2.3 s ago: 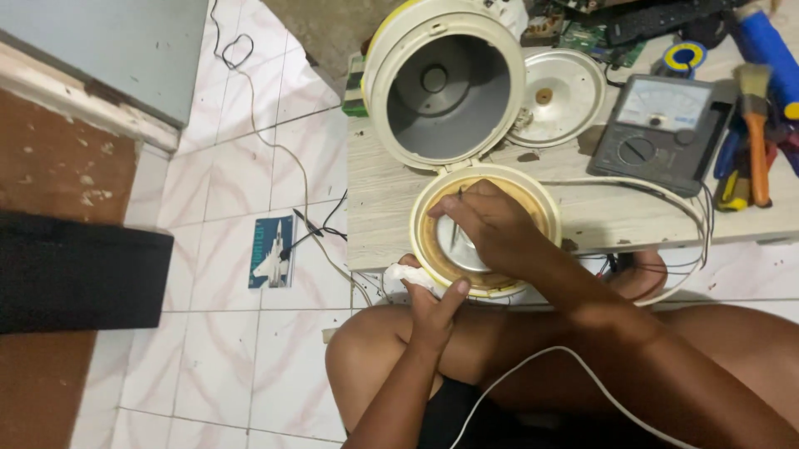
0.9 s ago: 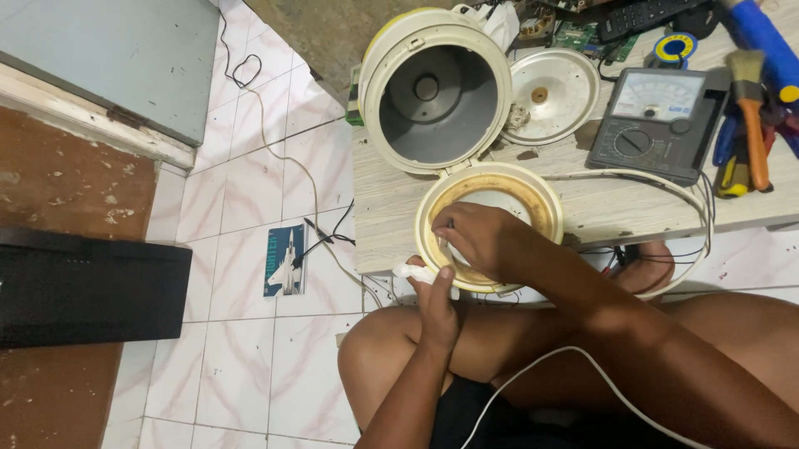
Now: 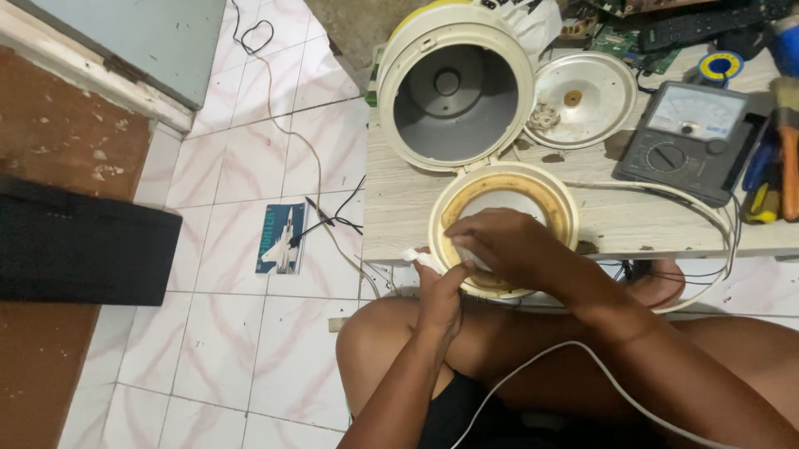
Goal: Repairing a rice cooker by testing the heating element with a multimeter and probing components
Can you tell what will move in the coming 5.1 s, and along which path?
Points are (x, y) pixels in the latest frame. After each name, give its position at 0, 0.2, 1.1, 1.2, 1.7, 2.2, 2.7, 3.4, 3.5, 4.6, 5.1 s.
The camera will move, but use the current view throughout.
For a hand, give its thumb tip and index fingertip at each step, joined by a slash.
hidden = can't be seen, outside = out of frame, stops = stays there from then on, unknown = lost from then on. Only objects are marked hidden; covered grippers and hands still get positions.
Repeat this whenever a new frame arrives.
thin metal tweezers: (457, 237) (466, 229) (470, 233) (468, 233) (462, 219) (461, 222) (469, 222) stops
right hand: (457, 243)/(454, 240) (462, 232)/(462, 230) (461, 238)/(465, 236) (459, 238)/(460, 231) (460, 230)/(461, 219) (461, 233)/(457, 225) (458, 241)/(462, 232) stops

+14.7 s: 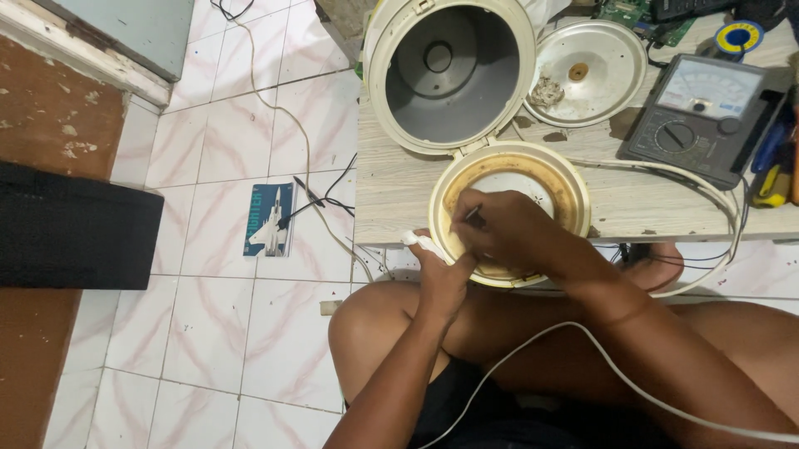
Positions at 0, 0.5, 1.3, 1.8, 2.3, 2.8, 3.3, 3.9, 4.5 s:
thin metal tweezers: (469, 215) (466, 217) (467, 221) (470, 224) (477, 218) (478, 219) (476, 227) (482, 220) (484, 224)
right hand: (459, 236)/(461, 224) (460, 229)/(463, 221) (460, 231)/(465, 230) (462, 239)/(466, 228) (466, 229)/(467, 220) (465, 232)/(469, 224) (466, 244)/(470, 233) (465, 240)/(471, 231) (471, 247)/(475, 234)

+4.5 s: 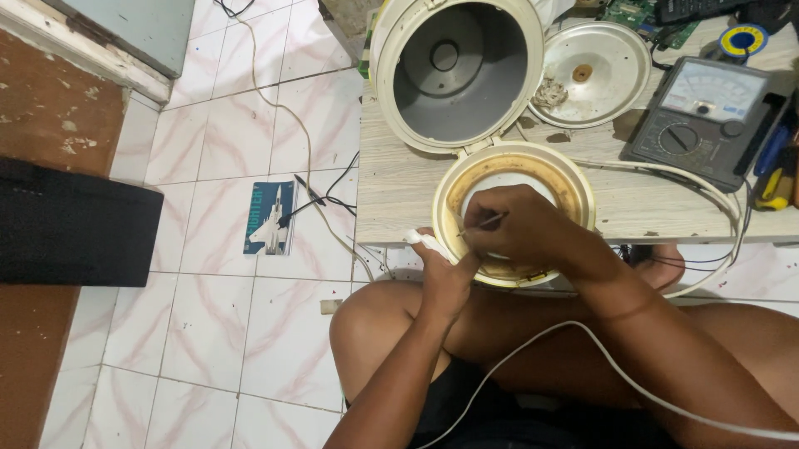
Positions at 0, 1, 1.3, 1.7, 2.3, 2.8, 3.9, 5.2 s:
thin metal tweezers: (483, 222) (485, 220) (485, 213) (514, 218) (535, 218) (533, 221) (544, 249) (561, 286)
folded white tissue: (427, 241) (429, 241) (429, 242) (458, 244) (481, 247) (478, 244) (466, 218) (482, 253)
left hand: (478, 246)/(428, 227) (479, 251)/(433, 230) (484, 254)/(440, 232) (500, 242)/(496, 226) (519, 256)/(481, 237) (528, 256)/(514, 233) (513, 235)/(476, 217) (521, 265)/(493, 251)
right hand: (470, 245)/(474, 232) (469, 246)/(475, 236) (472, 233)/(471, 228) (493, 233)/(492, 225) (512, 246)/(512, 240) (512, 244)/(513, 239) (531, 268)/(530, 261) (537, 300)/(537, 293)

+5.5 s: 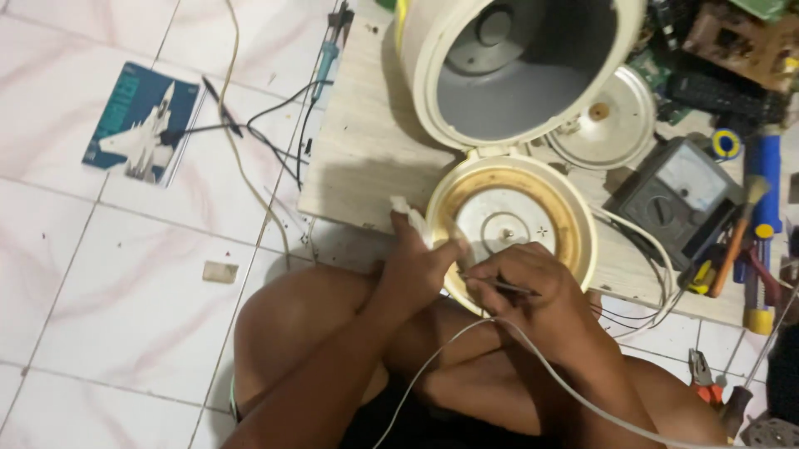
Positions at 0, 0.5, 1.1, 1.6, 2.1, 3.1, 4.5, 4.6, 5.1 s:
thin metal tweezers: (502, 284) (511, 276) (509, 279) (504, 276) (503, 275) (502, 276) (500, 252) stops
left hand: (458, 253)/(461, 243) (455, 222)/(429, 217) (471, 235)/(422, 211) (468, 233)/(424, 212) (468, 231)/(416, 209) (470, 233)/(430, 200) (461, 242)/(444, 222) (459, 242)/(440, 219) (457, 240)/(450, 223)
right hand: (473, 293)/(475, 282) (477, 282)/(482, 277) (475, 286)/(481, 277) (471, 282)/(476, 276) (471, 284)/(473, 277) (470, 287)/(473, 282) (472, 279)/(471, 272) stops

